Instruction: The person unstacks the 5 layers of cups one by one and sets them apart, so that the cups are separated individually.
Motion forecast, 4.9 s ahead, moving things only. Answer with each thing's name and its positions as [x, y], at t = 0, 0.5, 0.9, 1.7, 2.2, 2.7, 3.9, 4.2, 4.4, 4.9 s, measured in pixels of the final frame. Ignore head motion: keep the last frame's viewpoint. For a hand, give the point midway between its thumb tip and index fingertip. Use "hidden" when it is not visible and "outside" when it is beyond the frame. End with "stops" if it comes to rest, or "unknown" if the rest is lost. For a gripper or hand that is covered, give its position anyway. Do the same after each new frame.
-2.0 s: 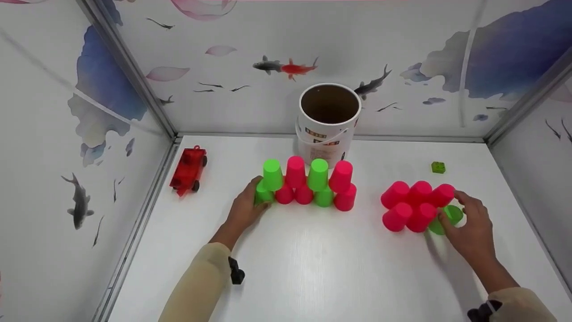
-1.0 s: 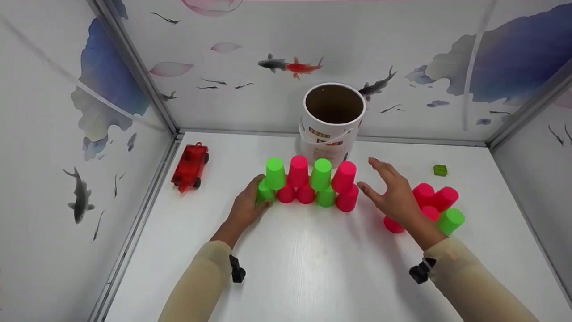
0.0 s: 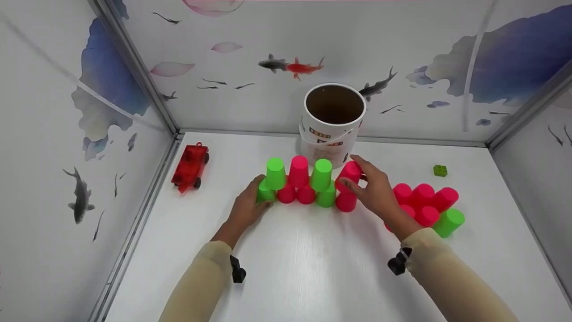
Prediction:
pink plastic cup: [349, 175] [368, 188] [382, 206] [405, 240] stops
green plastic cup: [321, 174] [321, 174] [321, 174] [321, 174] [321, 174] [321, 174] [321, 174] [321, 174] [322, 174] [333, 171]
right hand: [349, 171] [367, 183] [383, 202] [406, 236] [406, 239] [408, 226] [329, 171] [323, 170] [321, 170] [334, 167]

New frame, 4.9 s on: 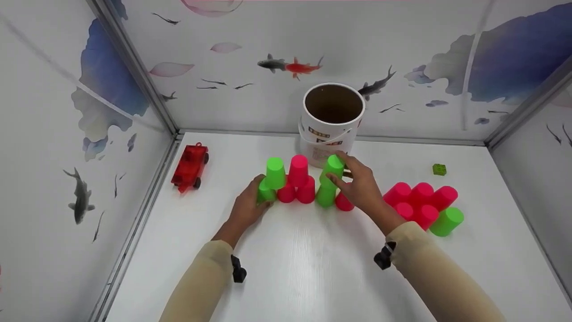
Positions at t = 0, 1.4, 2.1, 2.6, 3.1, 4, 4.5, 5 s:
green plastic cup: [333, 170] [414, 204] [437, 228] [430, 241] [430, 241] [424, 240] stops
right hand: [333, 167] [416, 199] [437, 221] [428, 235] [430, 234] [363, 185] [326, 172] [307, 169]

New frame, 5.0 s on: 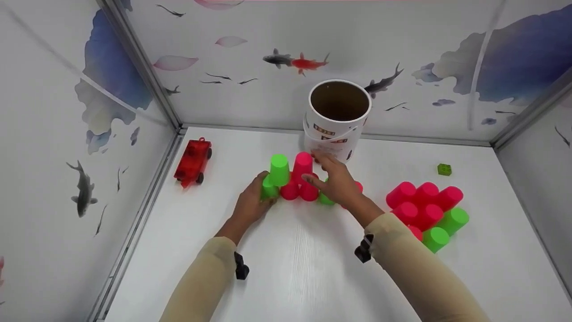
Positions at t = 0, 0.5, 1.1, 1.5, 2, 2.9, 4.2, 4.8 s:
pink plastic cup: [302, 166] [302, 166] [306, 165] [318, 165] [337, 171] [408, 194] [461, 246] [464, 244]
right hand: [311, 166] [308, 165] [307, 165] [320, 162] [337, 167] [412, 189] [459, 243] [462, 232]

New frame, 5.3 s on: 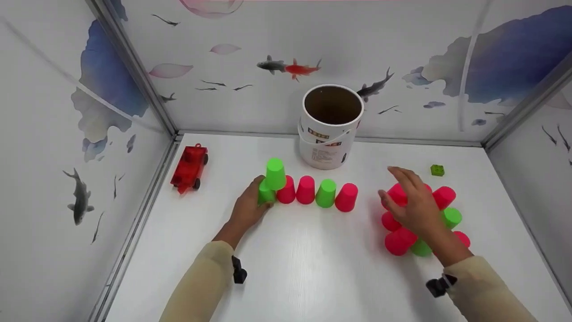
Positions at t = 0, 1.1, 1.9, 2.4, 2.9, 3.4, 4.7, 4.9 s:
green plastic cup: [275, 174] [276, 172] [290, 173] [333, 180] [375, 196] [400, 219] [404, 264] [404, 264]
right hand: [387, 184] [279, 168] [292, 170] [335, 177] [379, 194] [403, 216] [405, 263] [406, 263]

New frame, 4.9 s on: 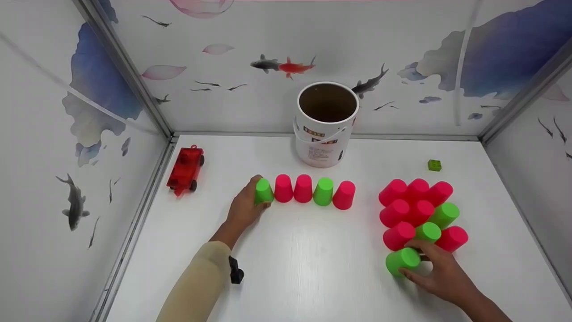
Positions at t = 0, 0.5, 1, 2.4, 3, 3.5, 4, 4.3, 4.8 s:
pink plastic cup: [344, 195] [344, 195] [344, 195] [362, 188] stops
green plastic cup: [324, 191] [324, 191] [324, 191] [324, 191] [324, 191] [321, 191] [346, 201] [364, 210] [364, 211]
right hand: [404, 259] [407, 247] [378, 206] [367, 184] [353, 177] [324, 186] [349, 198] [366, 207] [368, 210]

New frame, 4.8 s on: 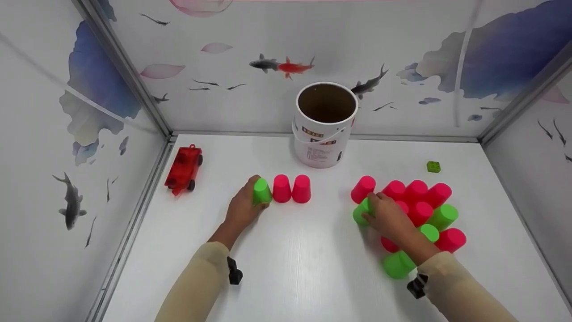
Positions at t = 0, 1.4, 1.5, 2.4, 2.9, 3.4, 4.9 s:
pink plastic cup: [301, 189] [301, 189] [301, 188] [359, 231] [370, 239] [367, 241] hidden
pink plastic cup: [282, 189] [282, 189] [282, 189] [282, 189] [282, 189] [282, 189] [306, 186]
right hand: [367, 211] [306, 184] [305, 184] [360, 229] [372, 240] [361, 228] [307, 182]

